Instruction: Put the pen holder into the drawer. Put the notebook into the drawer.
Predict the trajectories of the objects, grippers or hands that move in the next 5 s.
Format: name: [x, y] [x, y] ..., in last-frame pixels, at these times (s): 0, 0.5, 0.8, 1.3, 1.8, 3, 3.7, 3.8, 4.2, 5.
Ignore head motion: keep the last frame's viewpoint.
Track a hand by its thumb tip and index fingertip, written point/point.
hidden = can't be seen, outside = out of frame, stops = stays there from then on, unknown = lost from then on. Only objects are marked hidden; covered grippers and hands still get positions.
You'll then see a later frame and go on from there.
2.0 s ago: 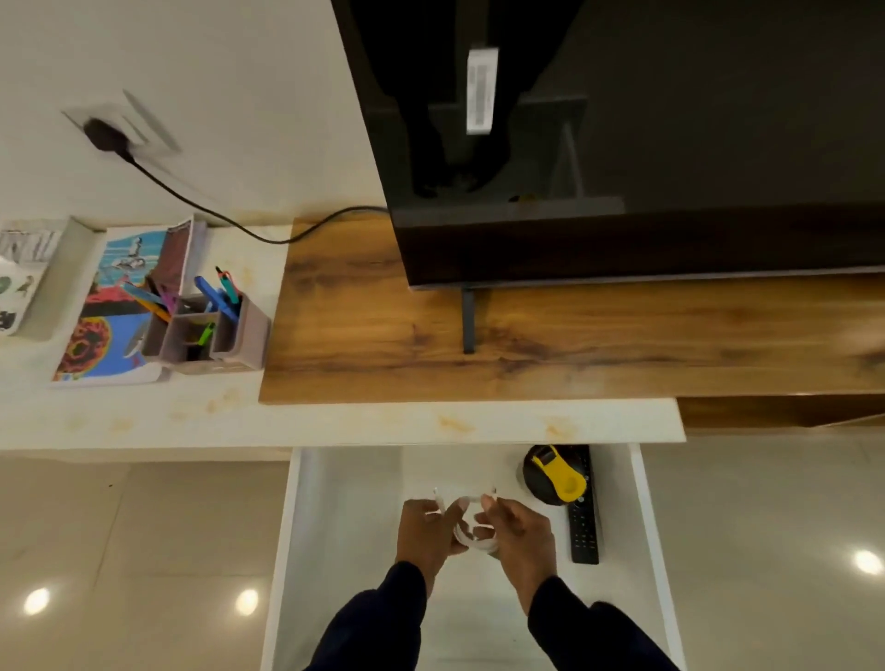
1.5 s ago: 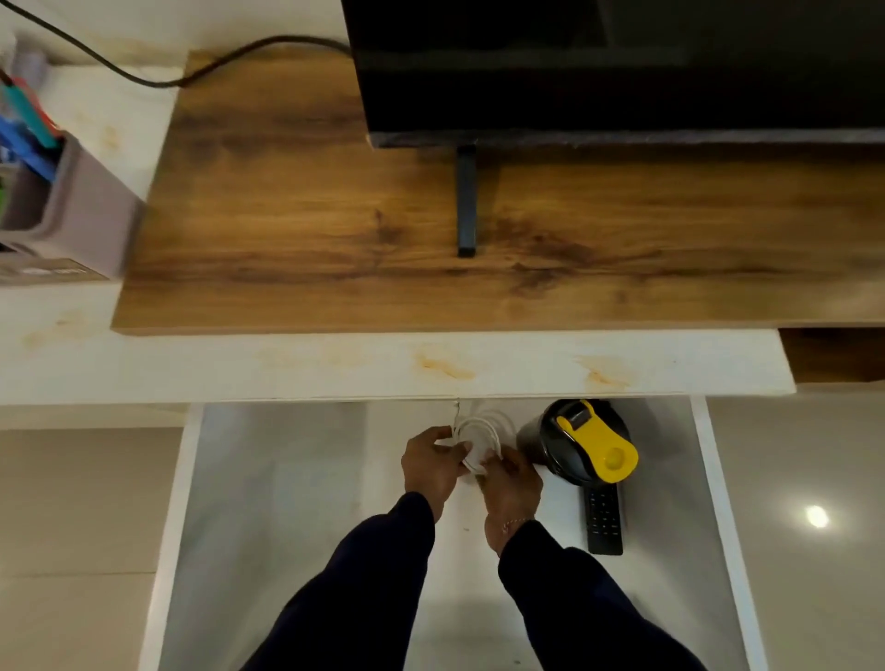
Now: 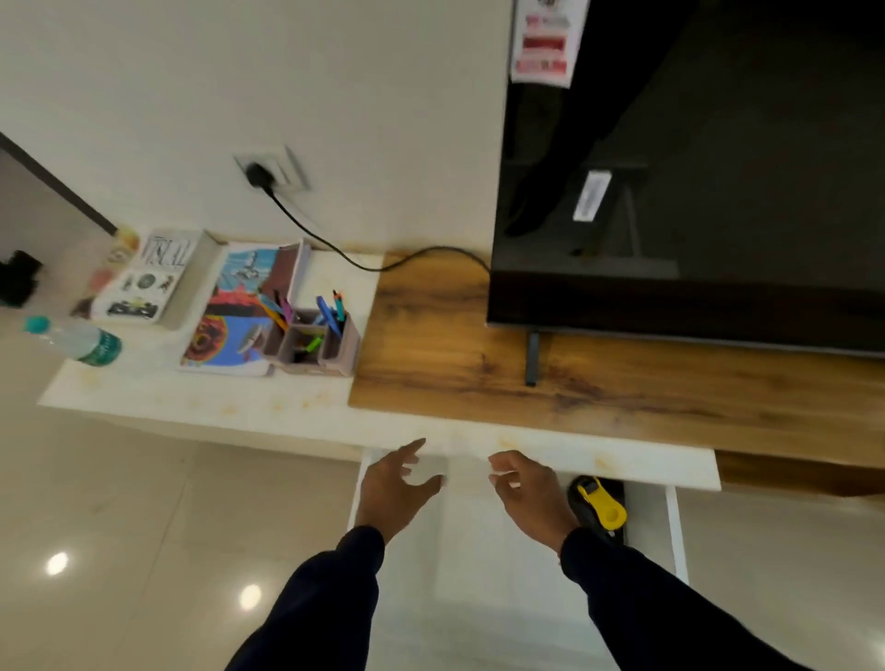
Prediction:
mauve pen holder with pens: [312, 342] [312, 342] [313, 340] [333, 373] [491, 545] [564, 561] hidden hidden hidden hidden
colorful illustrated notebook: [242, 307] [242, 307] [242, 307] [242, 307] [242, 307] [242, 307] [242, 307] [242, 307] [248, 310] [268, 345]
left hand: [445, 479]/[422, 442] [292, 359]/[247, 334] [297, 347]/[285, 331] [308, 381]/[301, 367] [493, 575]/[470, 548] [544, 601]/[513, 538] [303, 395]/[282, 377] [259, 368]/[242, 353] [216, 316]/[193, 312] [192, 340]/[199, 342]
right hand: [497, 481]/[488, 468] [342, 352]/[372, 336] [312, 324]/[316, 323] [346, 367]/[336, 359] [510, 564]/[519, 535] [586, 601]/[588, 585] [372, 381]/[365, 360] [332, 356]/[328, 338] [277, 310]/[280, 312] [313, 340]/[305, 343]

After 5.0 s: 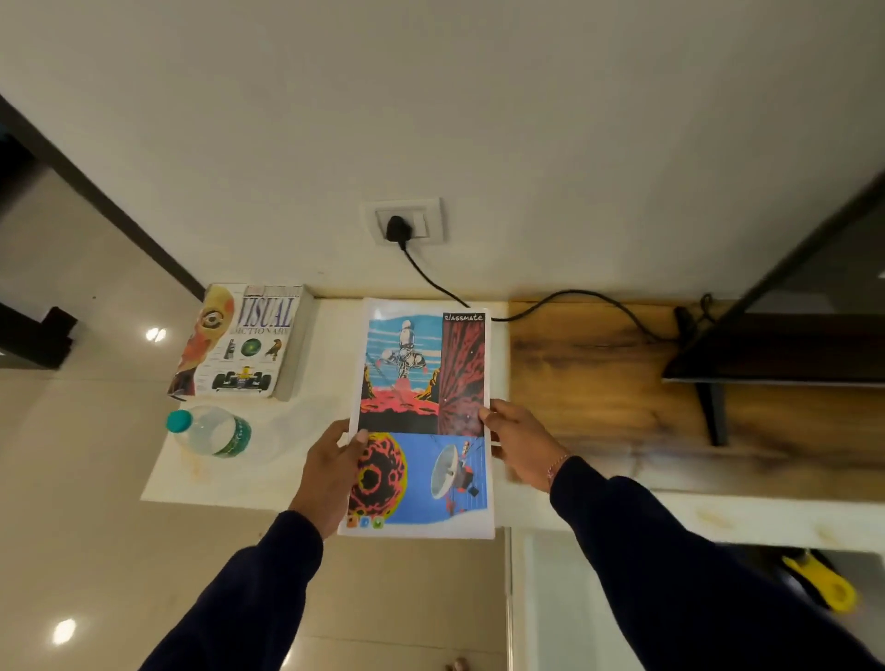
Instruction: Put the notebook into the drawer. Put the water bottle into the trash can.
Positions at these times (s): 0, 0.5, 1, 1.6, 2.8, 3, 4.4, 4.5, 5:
colorful illustrated notebook: [422, 419] [608, 578] [586, 616] [563, 614] hidden hidden hidden hidden hidden
left hand: [361, 427]/[365, 428] [601, 615]/[583, 594] [597, 650]/[568, 621] [592, 649]/[568, 617] [252, 535]/[175, 503] [218, 532]/[142, 499] unknown
right hand: [481, 411]/[466, 415] [713, 616]/[695, 600] [657, 636]/[646, 635] [616, 622]/[625, 631] [223, 495]/[262, 423] [154, 480]/[196, 391] unknown

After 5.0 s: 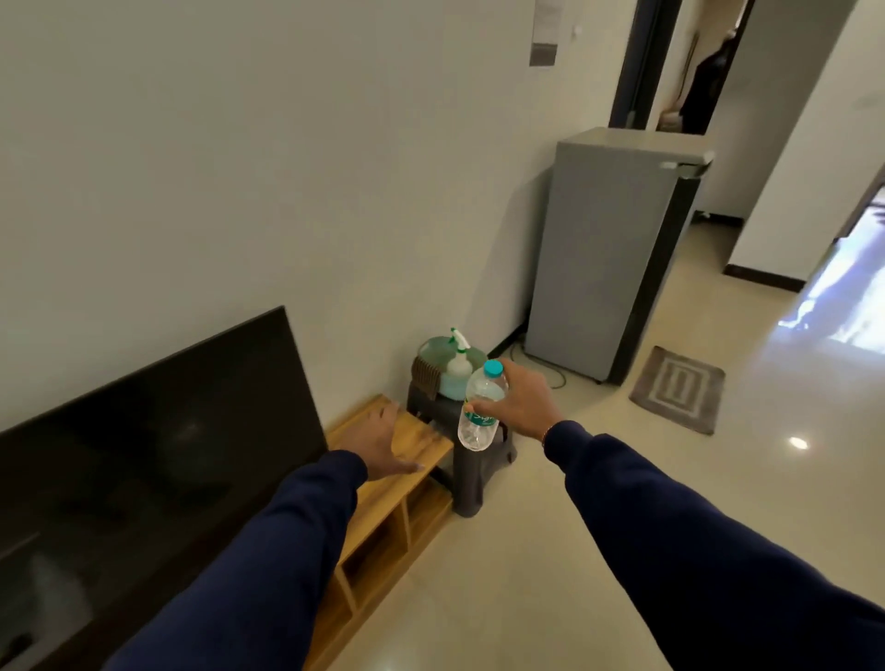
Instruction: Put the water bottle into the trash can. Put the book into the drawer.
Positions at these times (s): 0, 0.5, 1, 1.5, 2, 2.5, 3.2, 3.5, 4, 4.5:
clear water bottle with teal cap: [483, 405] [542, 316] [525, 300] [504, 321] [500, 336] [500, 336] hidden hidden hidden hidden
left hand: [427, 468]/[397, 404] [510, 343]/[488, 313] [511, 298]/[489, 281] [507, 305]/[485, 297] [508, 301]/[482, 298] [498, 298]/[466, 294] [446, 358]/[387, 357] [420, 451]/[339, 479] outside unknown
right hand: [468, 404]/[485, 374] [538, 307]/[544, 288] [522, 286]/[526, 273] [504, 303]/[506, 295] [496, 294]/[493, 288] [471, 282]/[467, 282] [410, 344]/[394, 345] [377, 448]/[334, 447] outside unknown

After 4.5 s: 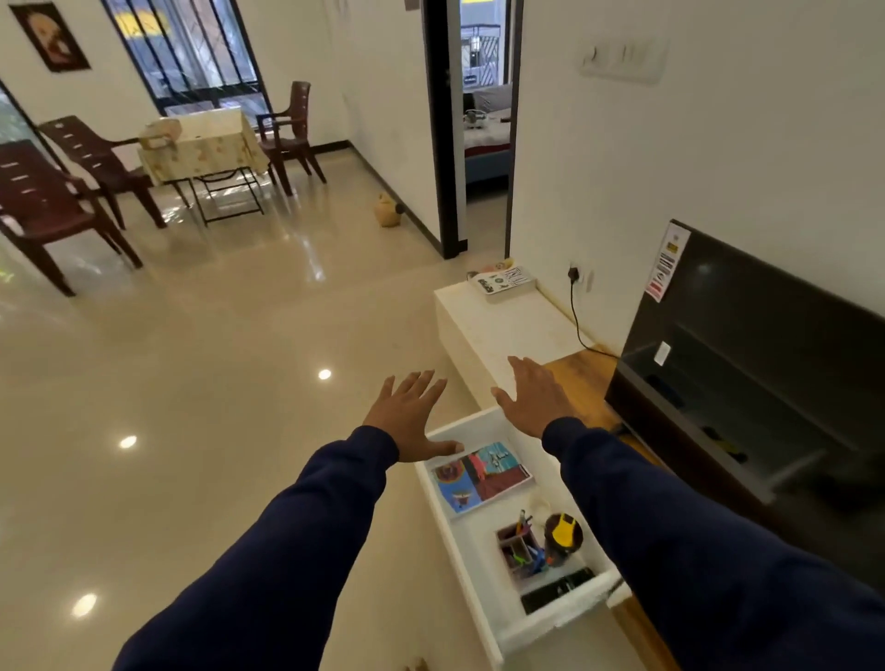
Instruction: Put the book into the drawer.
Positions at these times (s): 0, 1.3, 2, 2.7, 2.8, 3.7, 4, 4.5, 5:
Visual Dictionary book: [501, 279] [501, 279] [500, 286] [498, 291] [498, 297] [478, 452] [477, 479] [482, 483] [483, 489]
left hand: [462, 447]/[444, 374] [472, 231]/[476, 228] [494, 270]/[488, 274] [501, 257]/[493, 271] [502, 265]/[494, 278] [486, 407]/[476, 412] [477, 438]/[476, 434] [464, 459]/[483, 434] [465, 462]/[478, 447]
right hand: [498, 389]/[515, 358] [489, 242]/[509, 246] [510, 266]/[513, 291] [510, 268]/[509, 275] [510, 272]/[510, 281] [496, 421]/[500, 428] [493, 450]/[497, 456] [497, 459]/[501, 470] [500, 468]/[502, 489]

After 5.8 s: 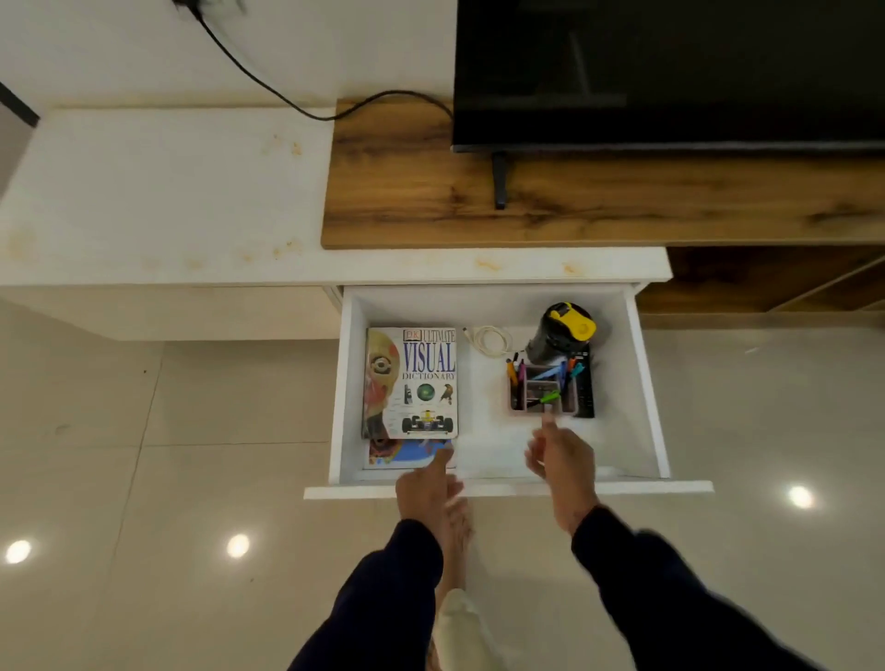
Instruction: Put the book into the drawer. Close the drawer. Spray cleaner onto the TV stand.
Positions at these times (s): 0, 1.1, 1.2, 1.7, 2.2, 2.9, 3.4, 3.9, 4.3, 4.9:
white drawer: [495, 394] [490, 337] [487, 330] [489, 313] [482, 318] [566, 316] stops
left hand: [455, 446]/[452, 465] [420, 301]/[439, 344] [410, 289]/[427, 333] [389, 250]/[406, 283] [399, 260]/[415, 282] outside outside outside outside outside
right hand: [547, 421]/[530, 445] [606, 323]/[596, 340] [600, 311]/[595, 326] [579, 268]/[573, 276] [573, 277]/[563, 281] outside outside outside outside outside

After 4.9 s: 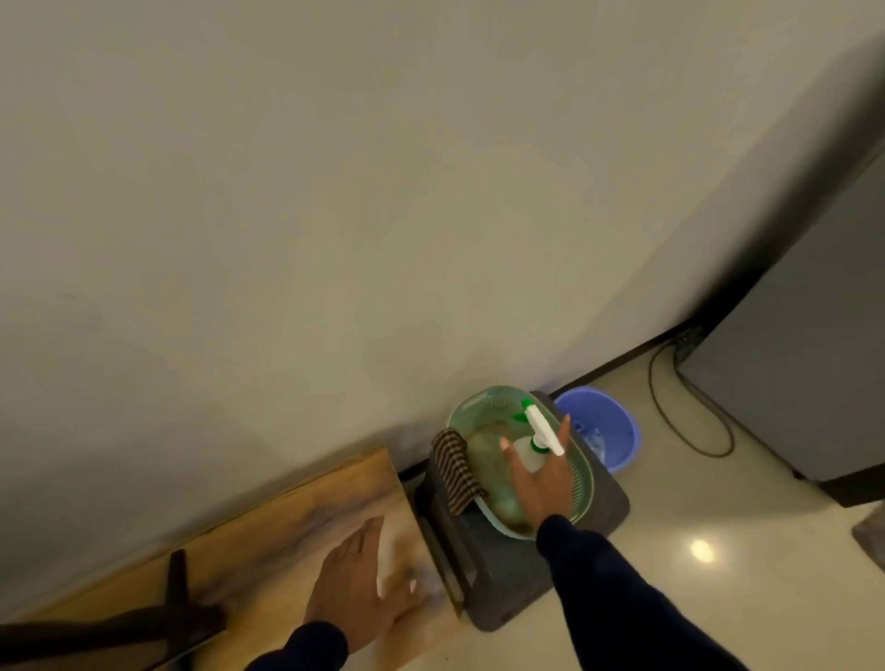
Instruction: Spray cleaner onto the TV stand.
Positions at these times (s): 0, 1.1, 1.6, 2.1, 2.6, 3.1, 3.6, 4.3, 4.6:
white spray bottle with green nozzle: [535, 445] [462, 627] outside outside outside outside outside outside outside
left hand: [426, 569]/[377, 507] outside/[291, 668] outside outside/[288, 669] outside outside outside/[286, 669] outside outside
right hand: [505, 442]/[567, 417] [403, 595]/[398, 590] [385, 645]/[390, 637] [356, 666]/[361, 670] outside [419, 641]/[431, 667] [439, 646]/[454, 665] outside outside

